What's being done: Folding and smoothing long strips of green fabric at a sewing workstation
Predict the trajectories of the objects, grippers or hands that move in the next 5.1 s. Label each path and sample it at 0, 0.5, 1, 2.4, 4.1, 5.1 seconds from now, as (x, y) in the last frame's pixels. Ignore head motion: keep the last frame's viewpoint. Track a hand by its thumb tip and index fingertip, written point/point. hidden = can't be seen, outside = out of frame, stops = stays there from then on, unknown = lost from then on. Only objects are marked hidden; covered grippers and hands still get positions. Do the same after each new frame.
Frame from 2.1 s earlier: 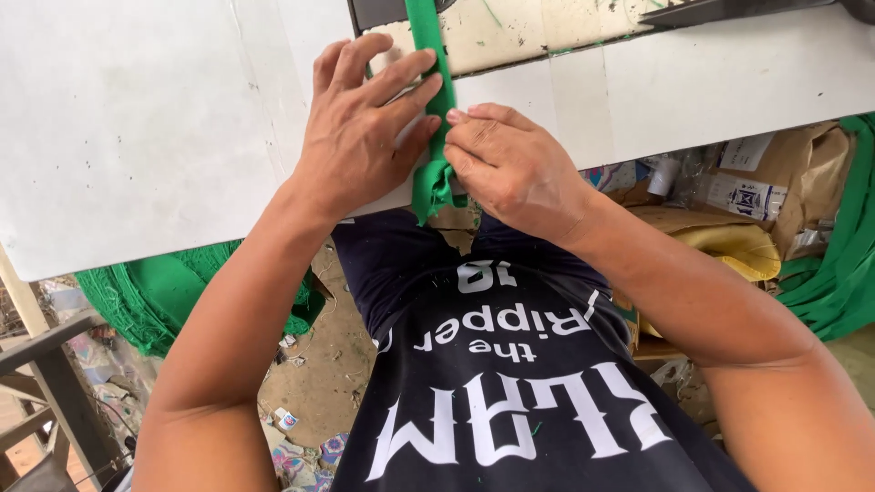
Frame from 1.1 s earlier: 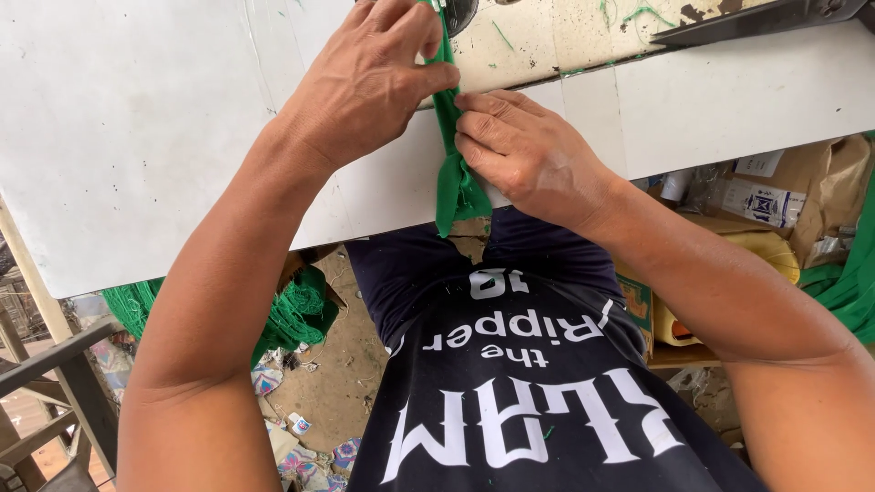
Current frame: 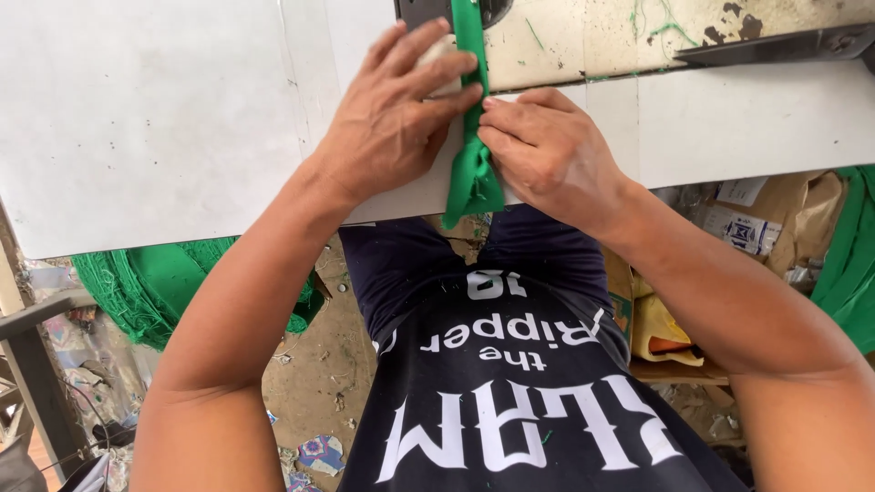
long folded green fabric strip: (473, 112) (468, 95) (462, 70) (477, 101) (468, 105) (488, 165)
left hand: (454, 108)/(478, 88) (445, 77)/(473, 58) (433, 23)/outside (456, 269)/(430, 229) (501, 336)/(503, 300) (512, 336)/(498, 333)
right hand: (483, 125)/(479, 128) (480, 81)/(476, 89) (470, 32)/(466, 25) (487, 291)/(463, 272) unknown

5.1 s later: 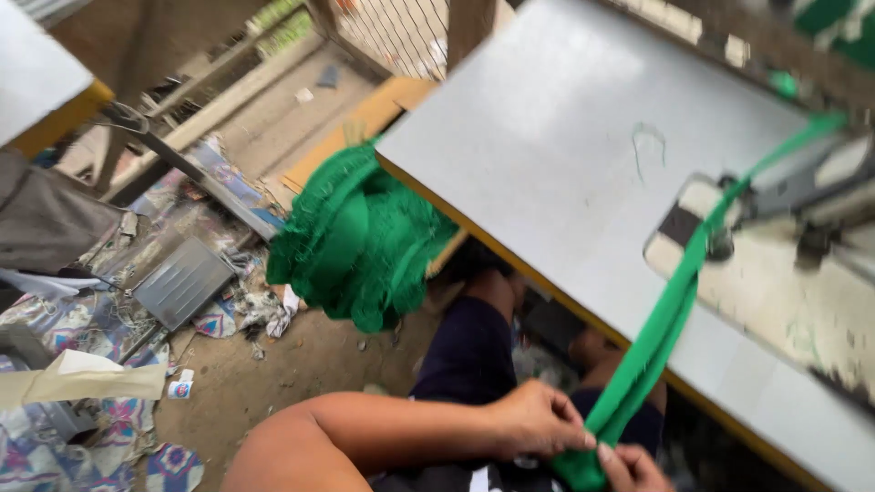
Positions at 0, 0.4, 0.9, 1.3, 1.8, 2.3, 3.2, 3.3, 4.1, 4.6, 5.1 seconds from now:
long folded green fabric strip: (670, 314) (644, 360) (650, 363) (646, 367) (647, 363) (663, 369) (639, 367) (636, 368) (643, 367) (645, 355) (644, 351)
left hand: (594, 437)/(578, 432) (595, 450)/(586, 441) (607, 446)/(601, 448) (600, 449)/(598, 451) (583, 444)/(590, 436) (661, 352)/(660, 355) (639, 341)/(623, 338) (631, 344)/(619, 333) (656, 361)/(653, 353) (621, 388)/(618, 378) (619, 386)/(608, 382)

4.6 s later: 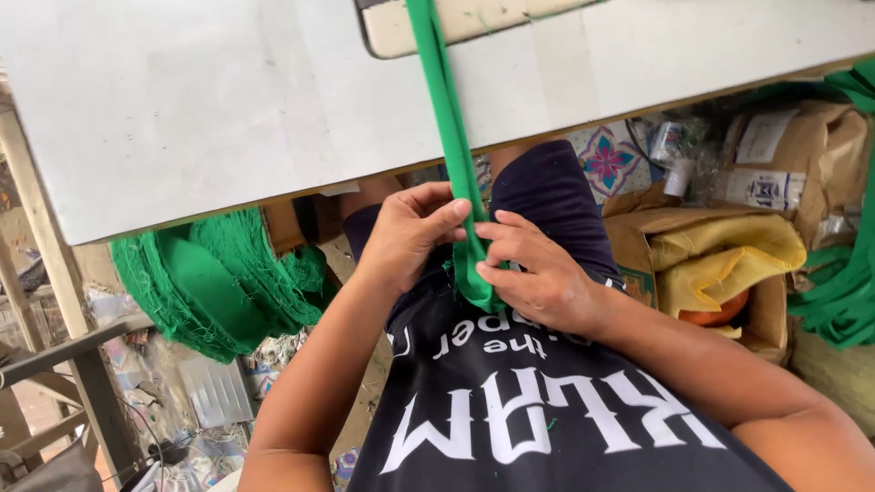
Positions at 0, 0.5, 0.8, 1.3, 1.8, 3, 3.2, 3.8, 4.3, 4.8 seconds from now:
long folded green fabric strip: (457, 153) (457, 146) (456, 152) (454, 148) (451, 149) (455, 126) (455, 122) (447, 126) (447, 122) (440, 118)
left hand: (467, 205)/(467, 189) (470, 198)/(467, 198) (469, 200)/(465, 195) (464, 203)/(463, 196) (464, 204)/(456, 187) (430, 46)/(423, 66) (418, 45)/(424, 66) (439, 42)/(419, 39) (439, 68)/(431, 28) (441, 78)/(438, 42)
right hand: (482, 277)/(477, 272) (485, 273)/(481, 269) (484, 271)/(481, 269) (485, 273)/(478, 272) (481, 269)/(473, 269) (486, 274)/(485, 270) (486, 274)/(487, 269) (471, 275)/(463, 269) (472, 272)/(466, 267) (458, 263)/(453, 259)

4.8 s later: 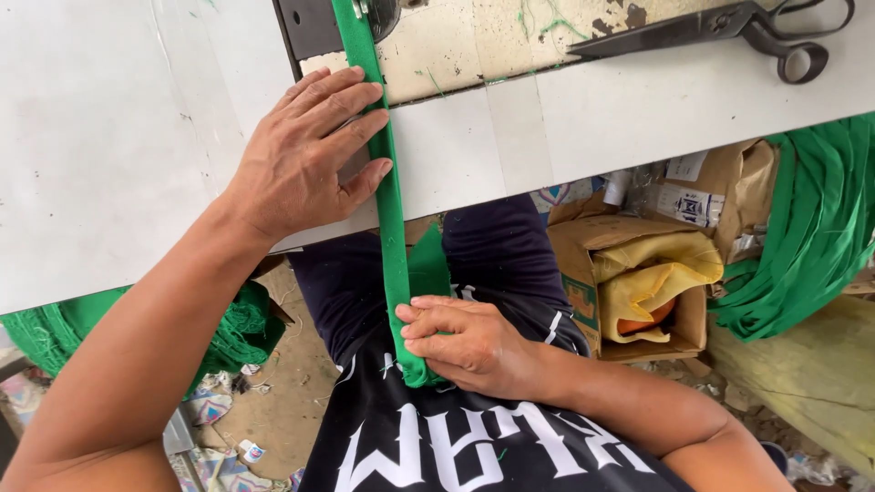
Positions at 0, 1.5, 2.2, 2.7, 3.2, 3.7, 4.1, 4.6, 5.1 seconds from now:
long folded green fabric strip: (390, 198) (392, 187) (394, 166) (380, 144) (381, 141) (386, 138) (373, 123) (373, 111) (368, 90)
left hand: (389, 154)/(385, 116) (353, 75)/(353, 100) (367, 147)/(385, 117) (361, 127)/(372, 105) (378, 118)/(365, 72) (398, 153)/(386, 117) (385, 140)/(375, 102) (386, 130)/(368, 109) (373, 82)/(356, 63)
right hand: (414, 349)/(409, 345) (445, 325)/(434, 319) (442, 307)/(435, 303) (413, 281)/(406, 276) (420, 243)/(407, 243) (413, 247)/(404, 243) (391, 215)/(382, 207) (402, 178)/(392, 178) (385, 122)/(372, 113)

